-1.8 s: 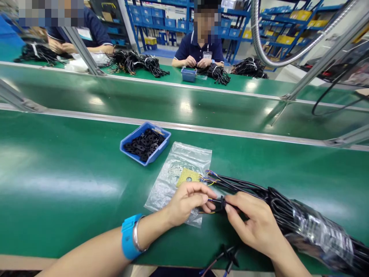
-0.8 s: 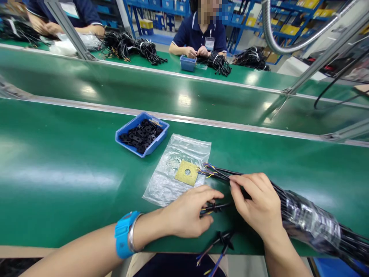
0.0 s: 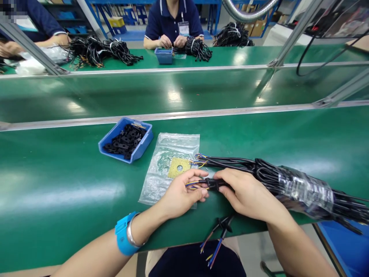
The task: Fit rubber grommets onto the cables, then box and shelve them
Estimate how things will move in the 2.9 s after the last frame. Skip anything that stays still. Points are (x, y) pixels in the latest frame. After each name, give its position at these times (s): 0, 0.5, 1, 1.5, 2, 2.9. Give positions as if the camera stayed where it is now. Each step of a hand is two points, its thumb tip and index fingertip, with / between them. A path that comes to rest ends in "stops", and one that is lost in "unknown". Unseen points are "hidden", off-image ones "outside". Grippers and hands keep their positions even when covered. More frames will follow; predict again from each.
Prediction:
black rubber grommet: (212, 183) (211, 186) (218, 199) (219, 199) (220, 201) (214, 202)
left hand: (210, 192)/(207, 176) (208, 194)/(211, 179) (228, 205)/(216, 191) (224, 204)/(218, 195) (225, 206)/(223, 197) (205, 208)/(217, 192)
right hand: (224, 187)/(214, 181) (226, 185)/(225, 190) (229, 195)/(224, 197) (231, 200)/(227, 203) (234, 200)/(229, 206) (220, 197)/(219, 205)

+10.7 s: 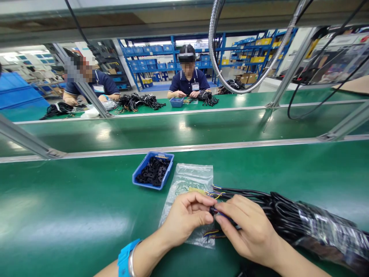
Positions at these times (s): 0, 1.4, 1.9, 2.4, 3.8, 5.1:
wrapped bundle of black cables: (300, 223) (293, 215) (296, 218) (310, 219) (302, 220) (309, 228)
black rubber grommet: (212, 210) hidden hidden (235, 223) (236, 215) (240, 239)
right hand: (221, 217)/(216, 207) (219, 196)/(228, 200) (225, 209)/(242, 218) (245, 224)/(244, 230) (244, 218)/(239, 221) (240, 198)/(236, 201)

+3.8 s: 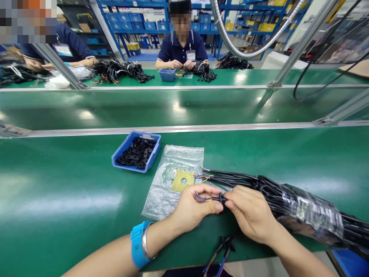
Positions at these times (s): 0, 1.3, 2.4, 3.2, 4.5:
wrapped bundle of black cables: (288, 205) (292, 212) (279, 203) (280, 204) (289, 208)
black rubber grommet: (222, 199) (223, 221) hidden hidden hidden
black rubber grommet: hidden hidden (150, 157) (190, 185) (207, 197)
left hand: (225, 207)/(222, 194) (218, 246)/(222, 226) (152, 155)/(152, 152) (191, 190)/(190, 191) (208, 207)/(204, 193)
right hand: (229, 202)/(224, 204) (228, 182)/(223, 184) (208, 196)/(207, 200) (209, 197)/(208, 199) (215, 198)/(213, 199)

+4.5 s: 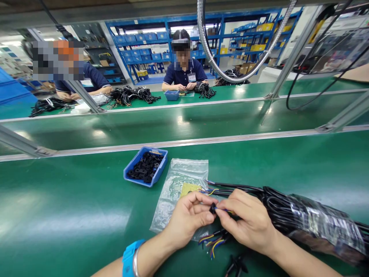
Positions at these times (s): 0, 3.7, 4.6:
wrapped bundle of black cables: (294, 217) (275, 205) (293, 213)
black rubber grommet: (213, 208) (223, 203) (230, 210)
left hand: (215, 219)/(211, 204) (226, 205)/(225, 204) (244, 226)/(234, 208)
right hand: (221, 209)/(219, 210) (234, 213)/(230, 207) (238, 213)/(237, 224)

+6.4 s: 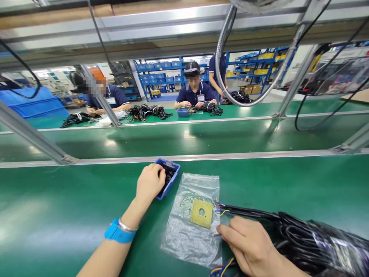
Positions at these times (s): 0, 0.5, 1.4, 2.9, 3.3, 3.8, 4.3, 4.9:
wrapped bundle of black cables: (314, 242) (306, 244) (314, 240) (328, 247) (323, 242) (323, 241) (326, 247) (320, 242)
black rubber grommet: hidden (201, 207) (217, 222) (233, 220) (240, 229) (241, 233) (236, 219) (240, 222)
left hand: (163, 169)/(163, 171) (200, 206)/(203, 205) (218, 228)/(219, 216) (239, 223)/(234, 213) (250, 238)/(243, 227) (259, 254)/(247, 235) (237, 216)/(233, 213) (246, 225)/(243, 220)
right hand: (230, 234)/(220, 234) (226, 235)/(218, 231) (229, 227)/(223, 223) (249, 226)/(243, 222) (251, 232)/(252, 243) (251, 236)/(250, 246) (249, 224)/(242, 222) (249, 227)/(244, 228)

